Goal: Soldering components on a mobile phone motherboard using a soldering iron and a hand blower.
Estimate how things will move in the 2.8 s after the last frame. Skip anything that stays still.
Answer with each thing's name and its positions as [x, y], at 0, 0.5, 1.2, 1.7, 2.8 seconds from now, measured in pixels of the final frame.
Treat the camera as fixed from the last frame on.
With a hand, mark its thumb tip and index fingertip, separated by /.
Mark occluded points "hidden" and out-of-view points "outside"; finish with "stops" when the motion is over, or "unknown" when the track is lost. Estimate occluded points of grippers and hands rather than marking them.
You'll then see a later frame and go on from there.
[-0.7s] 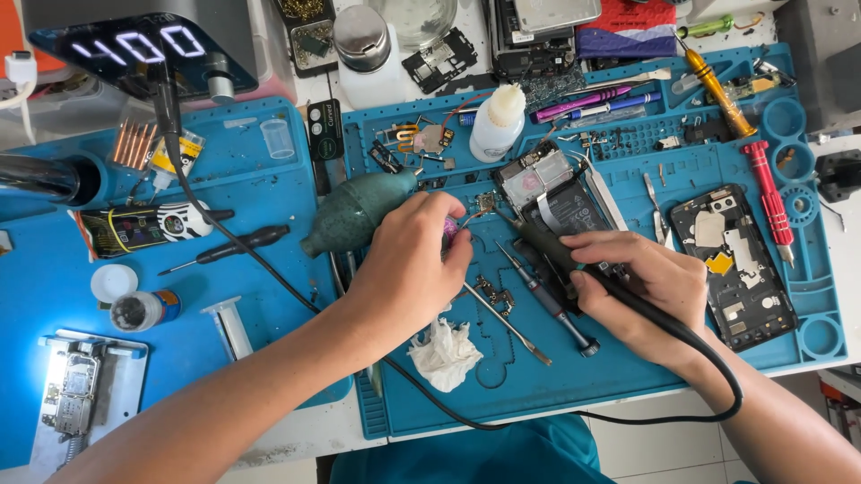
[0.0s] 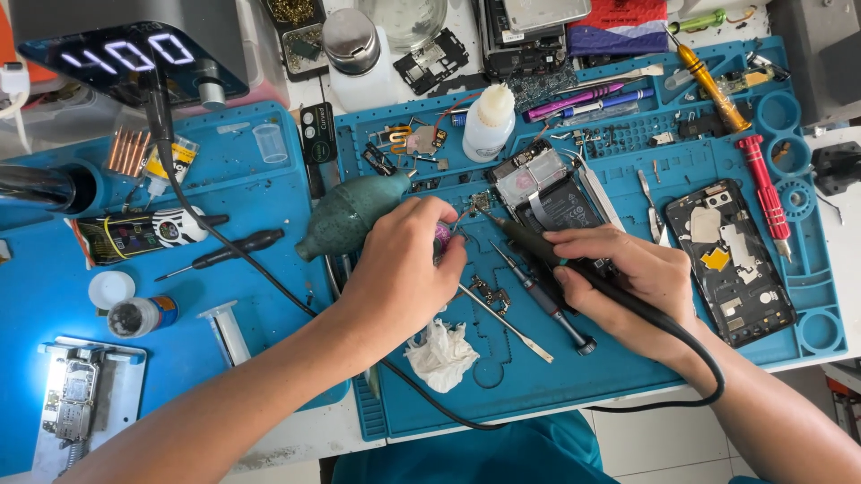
left hand: [454, 235]/[451, 224] [456, 239]/[455, 225] [460, 237]/[458, 221] [470, 244]/[463, 221] [458, 241]/[458, 213]

